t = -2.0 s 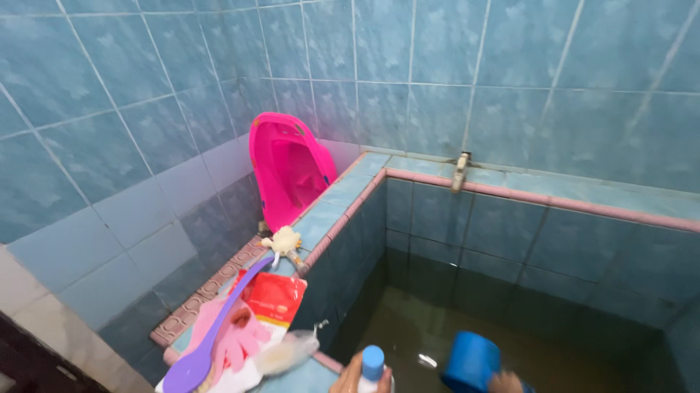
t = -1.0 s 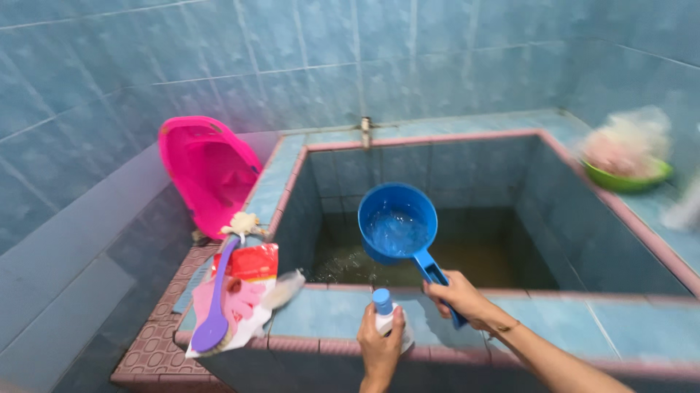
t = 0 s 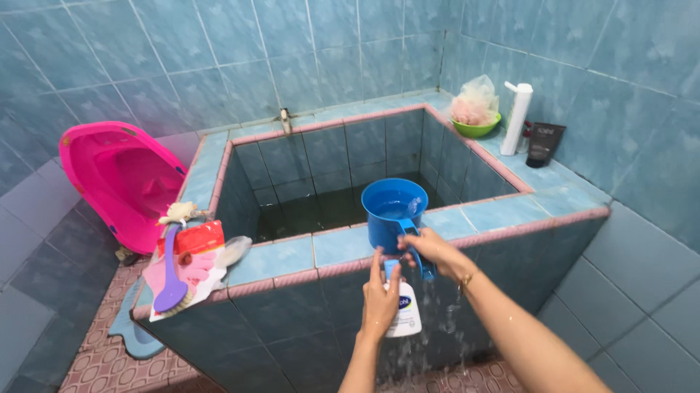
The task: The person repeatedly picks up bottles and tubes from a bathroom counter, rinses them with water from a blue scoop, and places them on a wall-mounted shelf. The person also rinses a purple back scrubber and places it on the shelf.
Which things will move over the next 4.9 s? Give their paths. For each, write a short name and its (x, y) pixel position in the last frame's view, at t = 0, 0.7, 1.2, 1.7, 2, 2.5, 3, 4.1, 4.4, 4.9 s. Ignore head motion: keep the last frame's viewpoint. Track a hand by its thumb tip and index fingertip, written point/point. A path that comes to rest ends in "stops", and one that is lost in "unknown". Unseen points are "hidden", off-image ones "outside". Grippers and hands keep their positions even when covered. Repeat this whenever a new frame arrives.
white Cetaphil bottle with blue cap: (400, 303) (617, 292) outside outside outside outside outside hidden hidden hidden
dark Kahf tube: (544, 143) (544, 143) (544, 143) (544, 143) (544, 143) (544, 143) (544, 143) (544, 143) (537, 152) (483, 226)
left hand: (397, 268)/(390, 254) (582, 263)/(584, 252) outside outside outside outside outside (481, 254)/(478, 248) (464, 244)/(460, 235) (495, 233)/(473, 216)
right hand: (403, 237)/(402, 243) (600, 268)/(635, 239) outside outside outside outside outside (536, 171)/(538, 165) (542, 144)/(548, 130) (488, 203)/(487, 212)

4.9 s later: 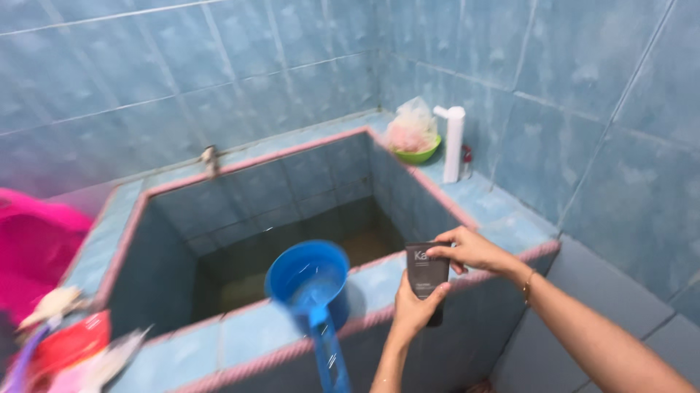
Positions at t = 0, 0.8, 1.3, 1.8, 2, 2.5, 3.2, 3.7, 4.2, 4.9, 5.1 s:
blue water scoop: (310, 284) (311, 293) (321, 271) (321, 270) (322, 273) (327, 279) (322, 288) stops
dark Kahf tube: (428, 277) (287, 391) (310, 356) (297, 352) (286, 339) (291, 334) (464, 287) outside outside outside outside
left hand: (441, 286)/(417, 263) (293, 379)/(300, 374) (319, 356)/(324, 344) (312, 352)/(301, 343) (321, 338)/(319, 330) (286, 339)/(293, 325) (423, 293)/(443, 288) outside outside outside outside
right hand: (431, 249)/(433, 256) (330, 365)/(334, 349) (329, 354)/(335, 336) (334, 358)/(339, 338) (331, 358)/(339, 343) (333, 310)/(333, 302) (499, 319)/(485, 289) outside outside outside outside

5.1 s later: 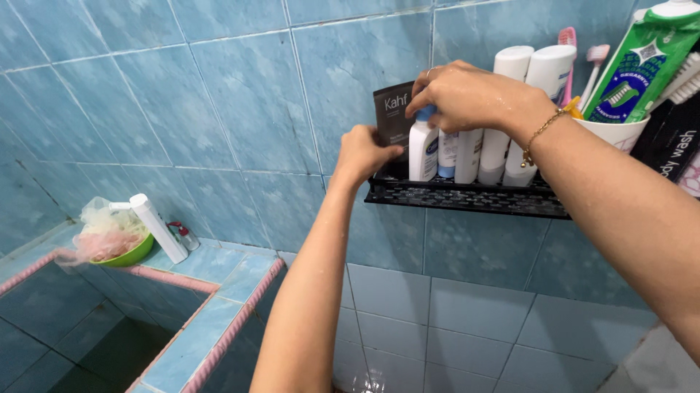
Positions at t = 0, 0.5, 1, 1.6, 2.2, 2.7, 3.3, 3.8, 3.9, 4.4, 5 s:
tall white Zinc shampoo bottle: (160, 228) (160, 228) (160, 228) (160, 228) (160, 228) (159, 225) (134, 324) (129, 377) (127, 375) (108, 361) outside
small clear bottle with red pump: (186, 236) (186, 236) (186, 236) (186, 236) (186, 236) (184, 239) (178, 314) (176, 361) (175, 364) hidden hidden
left hand: (399, 150)/(386, 142) (403, 146)/(375, 130) (416, 153)/(407, 141) (245, 290)/(246, 287) (181, 261)/(156, 263) (183, 238)/(158, 238) (165, 326)/(139, 333) (159, 377)/(134, 374) (158, 380)/(133, 377) (139, 366)/(117, 352) outside/(76, 392)
right hand: (440, 125)/(412, 117) (462, 99)/(441, 64) (525, 98)/(512, 50) (244, 282)/(242, 265) (193, 247)/(193, 229) (187, 239)/(182, 229) (188, 307)/(181, 297) (174, 342)/(171, 332) (169, 348)/(169, 335) (121, 326)/(108, 284) outside

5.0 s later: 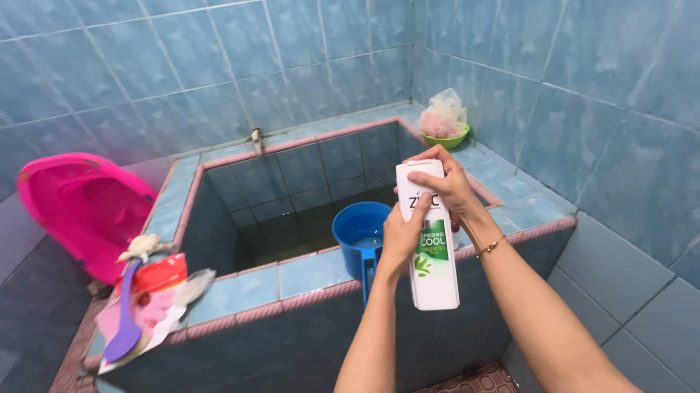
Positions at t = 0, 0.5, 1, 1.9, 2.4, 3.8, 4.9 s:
blue water scoop: (362, 237) (362, 237) (368, 237) (370, 217) (365, 204) (362, 241) hidden
tall white Zinc shampoo bottle: (428, 235) (329, 273) (320, 338) (370, 327) (374, 335) (409, 337) hidden
left hand: (427, 196)/(424, 204) (330, 237)/(329, 242) (326, 304)/(292, 278) (366, 286)/(365, 274) (373, 295)/(370, 289) (420, 321)/(409, 298) unknown
right hand: (412, 176)/(417, 160) (389, 202)/(412, 198) (372, 271)/(378, 276) (377, 287)/(381, 281) (363, 273)/(368, 264) (392, 242)/(384, 259) unknown

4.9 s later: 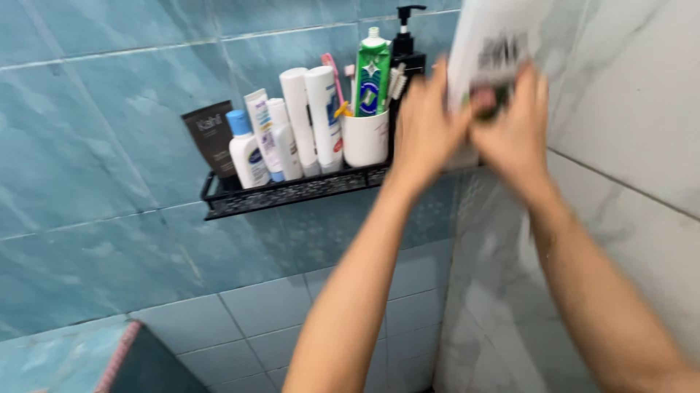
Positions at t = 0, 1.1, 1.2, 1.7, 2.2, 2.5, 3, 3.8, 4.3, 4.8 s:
tall white Zinc shampoo bottle: (492, 71) (495, 63) (451, 114) stops
left hand: (479, 112)/(437, 68) (463, 116)/(452, 129) (424, 138)/(416, 137) outside outside outside outside outside outside outside
right hand: (465, 118)/(506, 74) (459, 118)/(506, 85) (421, 142)/(452, 110) outside outside outside outside outside outside outside

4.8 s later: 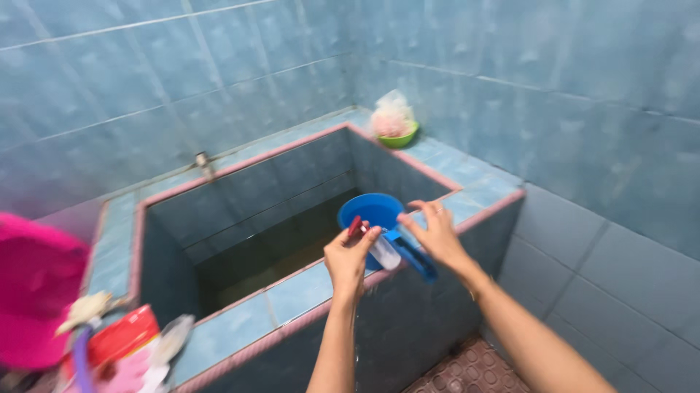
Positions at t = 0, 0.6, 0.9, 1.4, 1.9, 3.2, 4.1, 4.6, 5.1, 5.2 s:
blue water scoop: (373, 222) (373, 222) (373, 222) (373, 222) (373, 222) (373, 222) (373, 222) (373, 222) (385, 224) (387, 223)
small clear bottle with red pump: (375, 243) outside outside outside hidden hidden hidden hidden hidden hidden
red oval ring: hidden hidden hidden hidden hidden (129, 344) (245, 328) (236, 327) stops
purple scrubber with pink gloves and red packet: (101, 360) (101, 360) (101, 360) (101, 360) (101, 360) (101, 360) (112, 373) (109, 374) (140, 356) (131, 357)
left hand: (378, 230)/(370, 224) outside outside outside (512, 256)/(504, 243) (118, 366)/(109, 369) (172, 388)/outside (152, 389)/outside (175, 369)/(156, 368) (159, 365)/(134, 362)
right hand: (400, 225)/(408, 220) outside outside outside (482, 224)/(482, 214) (138, 342)/(135, 342) (253, 308)/(259, 314) (269, 282)/(279, 264) (395, 221)/(409, 210) (395, 226)/(407, 216)

